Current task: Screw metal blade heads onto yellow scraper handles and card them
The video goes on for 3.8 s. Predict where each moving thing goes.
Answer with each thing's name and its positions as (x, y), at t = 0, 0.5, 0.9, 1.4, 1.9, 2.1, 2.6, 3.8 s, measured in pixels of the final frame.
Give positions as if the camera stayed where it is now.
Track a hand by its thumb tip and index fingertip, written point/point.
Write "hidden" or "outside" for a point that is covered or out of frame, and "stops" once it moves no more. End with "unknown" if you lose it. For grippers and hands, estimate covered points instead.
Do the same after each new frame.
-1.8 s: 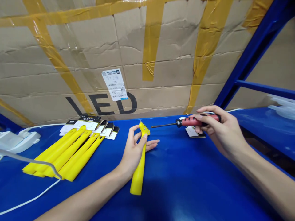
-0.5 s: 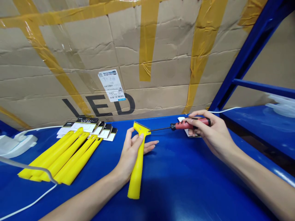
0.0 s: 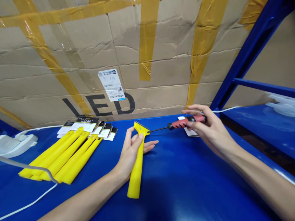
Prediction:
red and black screwdriver: (180, 124) (182, 121) (183, 124) (187, 122) (188, 124) (188, 124) (190, 117) (180, 131)
yellow scraper handle: (137, 161) (139, 161) (138, 161) (140, 160) (135, 152) (134, 152) (132, 149) (125, 143)
left hand: (147, 132)/(139, 127) (148, 132)/(140, 127) (149, 132)/(141, 128) (152, 131)/(147, 126) (152, 138)/(155, 131) (150, 142)/(158, 135) (150, 146)/(159, 143) (142, 137)/(146, 132)
right hand: (186, 119)/(187, 112) (187, 119)/(188, 110) (186, 118)/(188, 113) (193, 114)/(196, 113) (190, 116)/(195, 115) (191, 116)/(196, 117) (199, 111)/(204, 113) (179, 135)/(176, 127)

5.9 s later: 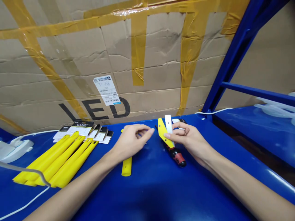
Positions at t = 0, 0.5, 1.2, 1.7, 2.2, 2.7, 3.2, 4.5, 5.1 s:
red and black screwdriver: (174, 153) (174, 153) (174, 153) (174, 153) (174, 153) (173, 148) (180, 129) (174, 130) (171, 129)
yellow clamp plate: (164, 133) (138, 128) (139, 146) (150, 141) (163, 126) (157, 123) (158, 130) (161, 136) (159, 135)
metal scraper blade: (169, 125) (169, 131) (170, 131) (174, 127) (177, 131) (170, 132) stops
left hand: (151, 131)/(150, 133) (136, 133)/(135, 134) (141, 138)/(140, 137) (149, 135)/(151, 132) (162, 123)/(162, 119) (157, 119)/(156, 115) (156, 127)/(156, 121) (163, 144)/(159, 129) (155, 140)/(151, 129)
right hand: (163, 137)/(170, 131) (162, 136)/(168, 135) (163, 135)/(167, 135) (169, 127)/(173, 133) (177, 133)/(177, 130) (166, 142)/(174, 140) (179, 128)/(174, 120) (176, 136)/(179, 138) (171, 134)/(176, 137)

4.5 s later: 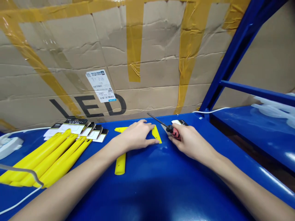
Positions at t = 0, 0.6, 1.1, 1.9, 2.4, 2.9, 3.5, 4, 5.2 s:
red and black screwdriver: (170, 129) (166, 128) (166, 127) (124, 139) (62, 152) (113, 125) (155, 125) (174, 120) (200, 110)
yellow scraper handle: (69, 164) (69, 164) (69, 164) (69, 164) (69, 164) (63, 147) (131, 141) (152, 127) (164, 105)
black and white packaging card: hidden hidden hidden (95, 135) (95, 135) (115, 119) (149, 143) (127, 132) hidden
left hand: (159, 143)/(156, 128) (151, 139)/(147, 128) (137, 134)/(137, 127) (117, 143)/(120, 141) (48, 144)/(58, 136) (79, 134)/(83, 125) (135, 161)/(157, 133) (127, 151)/(132, 118) unknown
right hand: (172, 135)/(175, 137) (167, 133)/(172, 137) (161, 134)/(168, 137) (129, 138)/(136, 127) (83, 142)/(96, 136) (122, 119)/(126, 122) (149, 137)/(161, 138) (164, 131)/(179, 135) (178, 112)/(191, 121)

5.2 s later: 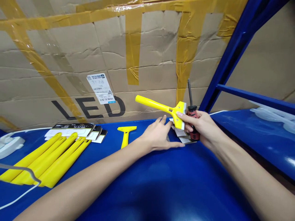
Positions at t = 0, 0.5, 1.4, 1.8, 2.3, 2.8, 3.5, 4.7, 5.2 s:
red and black screwdriver: (192, 114) (168, 127) (167, 138) (168, 138) (169, 130) (175, 129) (176, 127) (177, 127) (180, 124)
yellow scraper handle: (161, 107) (134, 141) (112, 155) (113, 157) (120, 156) (122, 159) (124, 158) (122, 158) (122, 161)
right hand: (174, 114)/(186, 123) (156, 138)/(163, 138) (165, 140)/(162, 134) (166, 137)/(164, 135) (175, 121)/(178, 125) (180, 124)/(180, 118) (183, 125)/(182, 118) (181, 126)/(185, 114) (186, 124)/(194, 117)

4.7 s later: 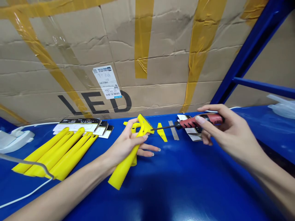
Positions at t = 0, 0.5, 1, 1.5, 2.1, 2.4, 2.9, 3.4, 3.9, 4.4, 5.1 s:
red and black screwdriver: (190, 123) (196, 120) (193, 120) (192, 121) (197, 124) (194, 125) (196, 121) stops
yellow scraper handle: (130, 154) (130, 157) (130, 157) (131, 157) stops
left hand: (152, 136)/(141, 119) (155, 138)/(148, 123) (155, 139)/(148, 124) (156, 139)/(149, 126) (157, 138)/(151, 126) (156, 137)/(150, 126) (158, 140)/(150, 124) (158, 140)/(146, 120) (160, 141)/(146, 119) (160, 142)/(149, 122) (159, 140)/(151, 127)
right hand: (196, 122)/(200, 109) (203, 120)/(212, 112) (200, 118)/(208, 112) (198, 118)/(205, 115) (207, 117)/(210, 111) (203, 121)/(213, 104) (209, 117)/(208, 110) (207, 119)/(207, 111) (209, 119)/(211, 110) (205, 122)/(210, 111) (204, 121)/(213, 111)

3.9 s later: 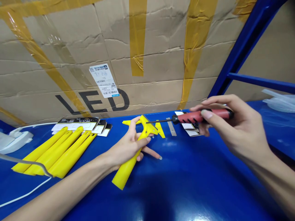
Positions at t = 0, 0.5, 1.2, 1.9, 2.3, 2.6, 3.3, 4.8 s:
red and black screwdriver: (193, 117) (193, 115) (191, 116) (192, 117) (189, 117) (188, 118) (192, 115) (161, 124)
yellow scraper handle: (132, 154) (132, 154) (130, 154) (130, 154) (130, 152) (130, 152) (127, 146) (123, 136)
left hand: (156, 136)/(143, 116) (156, 137)/(146, 119) (156, 135)/(149, 123) (155, 136)/(147, 120) (153, 135)/(147, 122) (153, 135)/(147, 122) (149, 130)/(147, 119) (129, 133)/(144, 133)
right hand: (202, 112)/(204, 104) (199, 116)/(204, 105) (198, 114)/(206, 104) (199, 115)/(206, 100) (195, 115)/(198, 104) (194, 115)/(197, 105) (199, 110)/(202, 108) (146, 126)/(165, 130)

